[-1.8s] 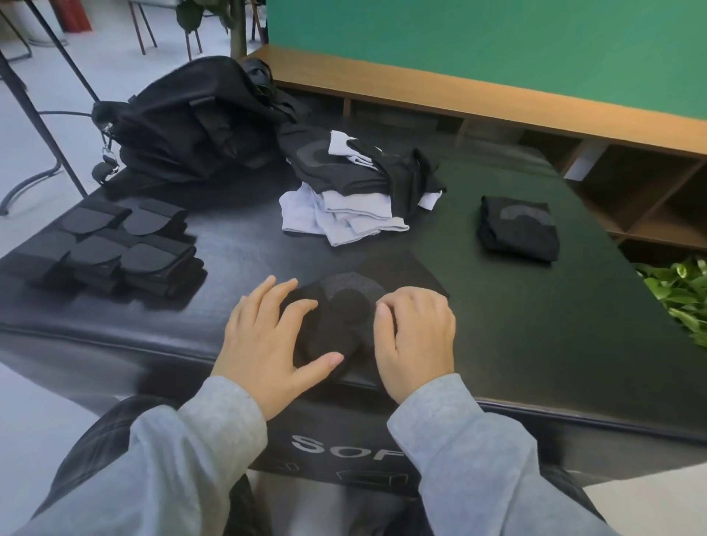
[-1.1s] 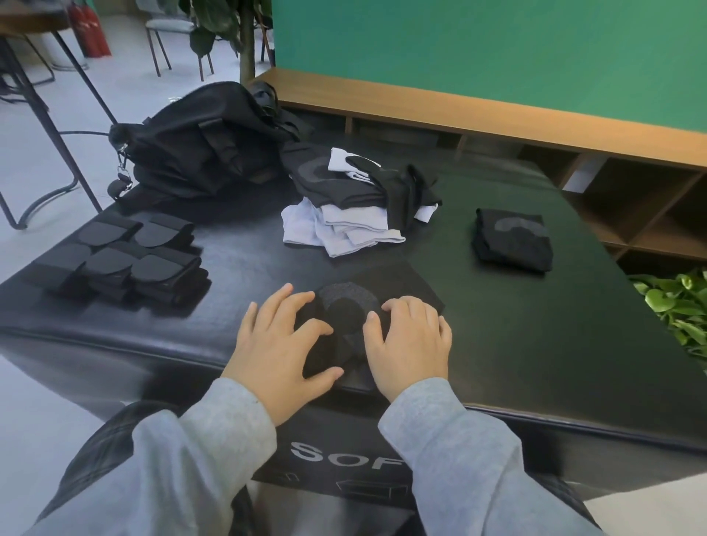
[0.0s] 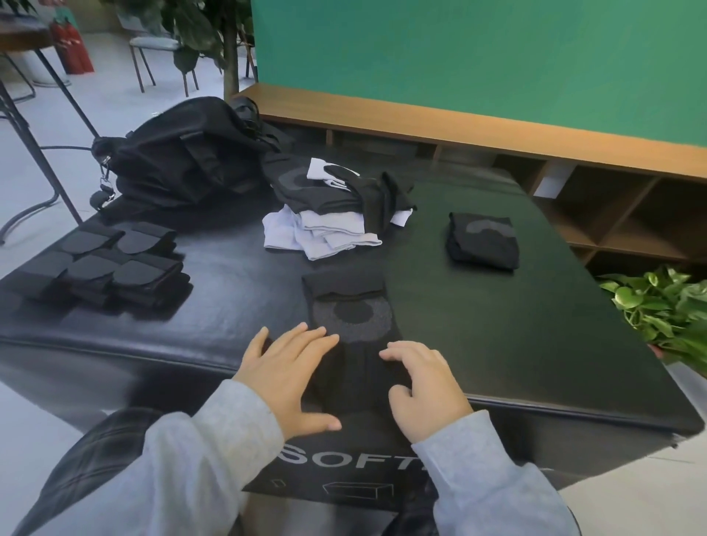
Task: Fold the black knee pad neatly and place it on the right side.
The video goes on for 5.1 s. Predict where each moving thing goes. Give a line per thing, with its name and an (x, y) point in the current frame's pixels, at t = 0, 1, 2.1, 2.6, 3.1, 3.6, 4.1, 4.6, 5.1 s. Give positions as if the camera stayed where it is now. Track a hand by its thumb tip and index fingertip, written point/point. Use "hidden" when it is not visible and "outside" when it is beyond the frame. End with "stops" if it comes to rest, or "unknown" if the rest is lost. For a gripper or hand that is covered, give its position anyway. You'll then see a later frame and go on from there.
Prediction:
black knee pad with grey ring: (356, 337) (349, 322) (351, 317) (351, 312) (357, 324) (357, 320) (358, 313) (357, 319) (359, 310)
left hand: (344, 414)/(340, 327) (319, 356)/(320, 335) (323, 349)/(327, 330) (309, 341)/(327, 314) (315, 337)/(319, 325) (313, 313)/(312, 308) (342, 304)/(331, 293) (337, 313)/(331, 312) (348, 303)/(330, 287)
right hand: (402, 373)/(376, 341) (384, 353)/(386, 353) (388, 358)/(378, 339) (396, 359)/(381, 335) (402, 351)/(390, 355) (401, 328)/(405, 324) (407, 309)/(409, 320) (383, 334)/(389, 328) (404, 305)/(403, 314)

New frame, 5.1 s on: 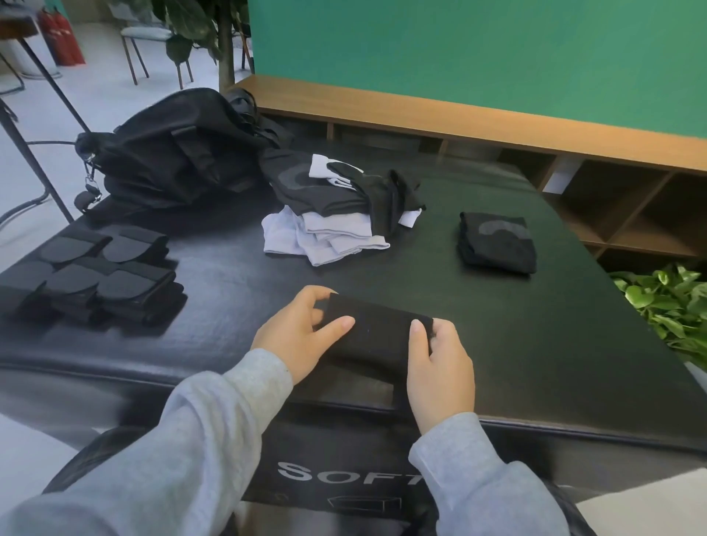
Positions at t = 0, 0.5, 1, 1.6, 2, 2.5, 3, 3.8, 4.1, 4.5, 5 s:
black knee pad with grey ring: (376, 334) (366, 332) (462, 308) (486, 283) (498, 287) stops
black knee pad with grey ring: (389, 199) (389, 199) (389, 199) (389, 199) (389, 199) (386, 195) (400, 217) (386, 283) (379, 293) (372, 299) (370, 299)
left hand: (358, 317)/(337, 297) (330, 314)/(338, 313) (335, 326)/(338, 318) (331, 297)/(328, 283) (320, 298)/(321, 284) (325, 302)/(326, 285) (322, 305)/(325, 282) (345, 308)/(338, 286) (358, 376)/(358, 344) (330, 350)/(340, 334) (334, 351)/(340, 334)
right hand: (419, 318)/(417, 326) (393, 338)/(392, 311) (478, 330)/(452, 295) (505, 288)/(485, 266) (420, 239)/(413, 217) (397, 206)/(401, 186) (448, 217)/(441, 192) (375, 346)/(379, 333) (373, 353)/(374, 353) (373, 374)/(393, 318) (395, 360)/(388, 339)

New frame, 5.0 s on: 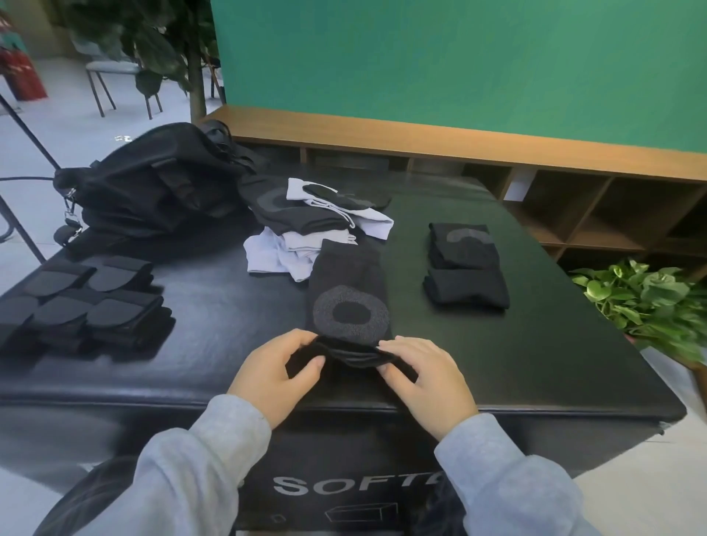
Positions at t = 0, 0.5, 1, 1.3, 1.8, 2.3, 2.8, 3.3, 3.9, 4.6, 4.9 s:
black knee pad with grey ring: (350, 307) (351, 305) (352, 305) (353, 305) (352, 305) (353, 305) (357, 312) (358, 319) stops
left hand: (320, 359)/(325, 342) (322, 327)/(315, 331) (311, 336)/(317, 332) (342, 342)/(339, 323) (329, 349)/(332, 323) (323, 335)/(323, 329) (325, 326)/(319, 320) (313, 342)/(321, 313) (326, 332)/(321, 311) (316, 325)/(313, 307) (330, 334)/(311, 298)
right hand: (378, 362)/(370, 343) (385, 334)/(394, 355) (387, 333)/(398, 327) (387, 335)/(375, 318) (364, 354)/(360, 322) (383, 337)/(376, 330) (383, 331)/(388, 330) (369, 350)/(356, 353) (359, 358)/(361, 357) (392, 324)/(400, 332) (393, 323)/(403, 329)

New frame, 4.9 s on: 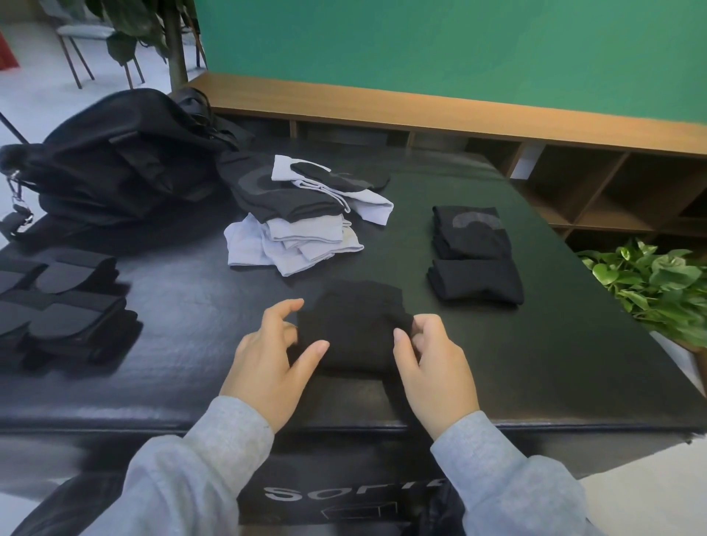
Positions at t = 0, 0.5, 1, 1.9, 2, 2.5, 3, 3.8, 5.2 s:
black knee pad with grey ring: (352, 328) (356, 329) (345, 335) (343, 336) (344, 336) (343, 333) (345, 339) (345, 346) (363, 341)
left hand: (322, 339)/(300, 297) (303, 350)/(321, 331) (313, 344)/(320, 323) (342, 366)/(343, 353) (346, 380)/(343, 352) (316, 375)/(340, 353) (331, 370)/(340, 341) (326, 354)/(329, 355) (320, 389)/(376, 350)
right hand: (395, 326)/(406, 332) (396, 336)/(402, 313) (367, 361)/(353, 353) (362, 374)/(354, 350) (362, 373)/(354, 350) (353, 389)/(348, 353) (353, 387)/(347, 345) (389, 373)/(365, 340) (401, 362)/(377, 329)

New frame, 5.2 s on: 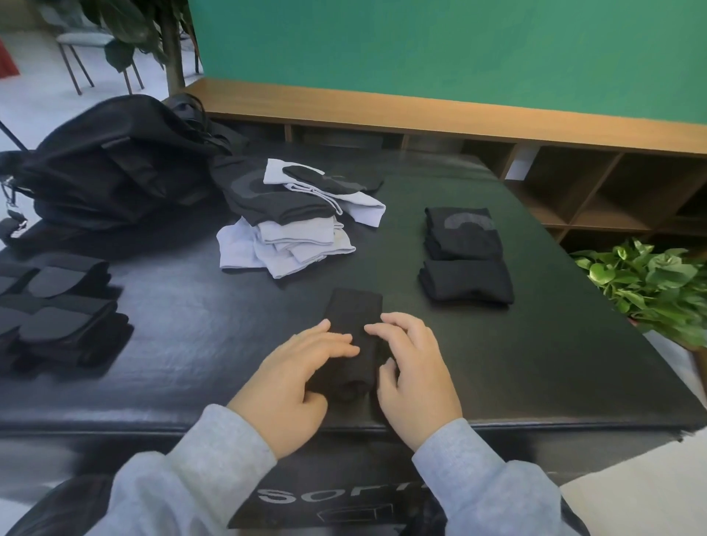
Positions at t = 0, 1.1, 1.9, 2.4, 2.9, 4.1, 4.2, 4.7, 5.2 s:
black knee pad with grey ring: (351, 341) (349, 334) (456, 322) (488, 319) (498, 304) stops
black knee pad with grey ring: (261, 192) (261, 192) (261, 192) (261, 192) (261, 192) (276, 198) (281, 199) (289, 275) (299, 321)
left hand: (308, 389)/(363, 351) (300, 369)/(329, 329) (300, 367)/(325, 338) (300, 366)/(325, 338) (298, 369)/(325, 342) (271, 202)/(271, 200) (263, 195)/(263, 191) (294, 342)/(302, 340) (289, 405)/(303, 374)
right hand: (390, 362)/(366, 330) (327, 354)/(347, 341) (455, 339)/(462, 310) (437, 337)/(443, 296) (444, 316)/(453, 287) (426, 324)/(422, 291) (429, 322)/(425, 290) (431, 327)/(426, 295) (369, 393)/(348, 342)

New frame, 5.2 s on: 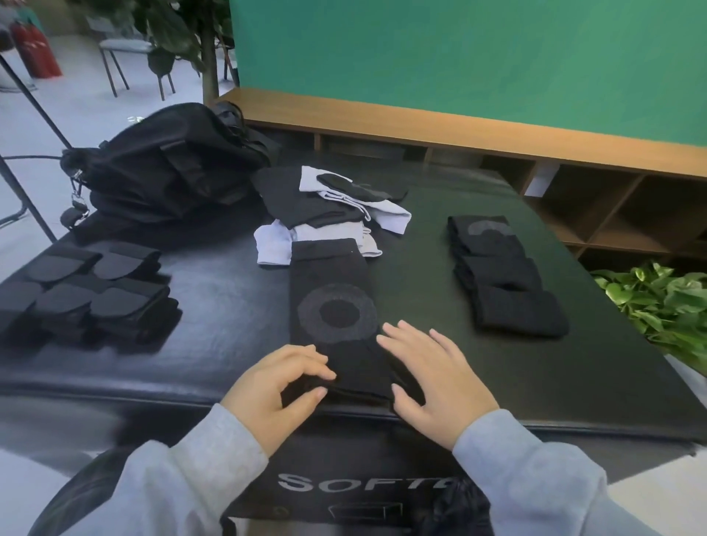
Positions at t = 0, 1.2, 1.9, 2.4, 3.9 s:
black knee pad with grey ring: (337, 314) (333, 309) (332, 307) (351, 320) (366, 338)
left hand: (322, 391)/(338, 362) (294, 359)/(327, 350) (324, 352)/(327, 345) (341, 364)/(330, 339) (336, 357)/(342, 315)
right hand: (395, 386)/(376, 337) (370, 298)/(360, 285) (372, 326)/(364, 319) (376, 323)/(373, 329) (412, 379)/(391, 380)

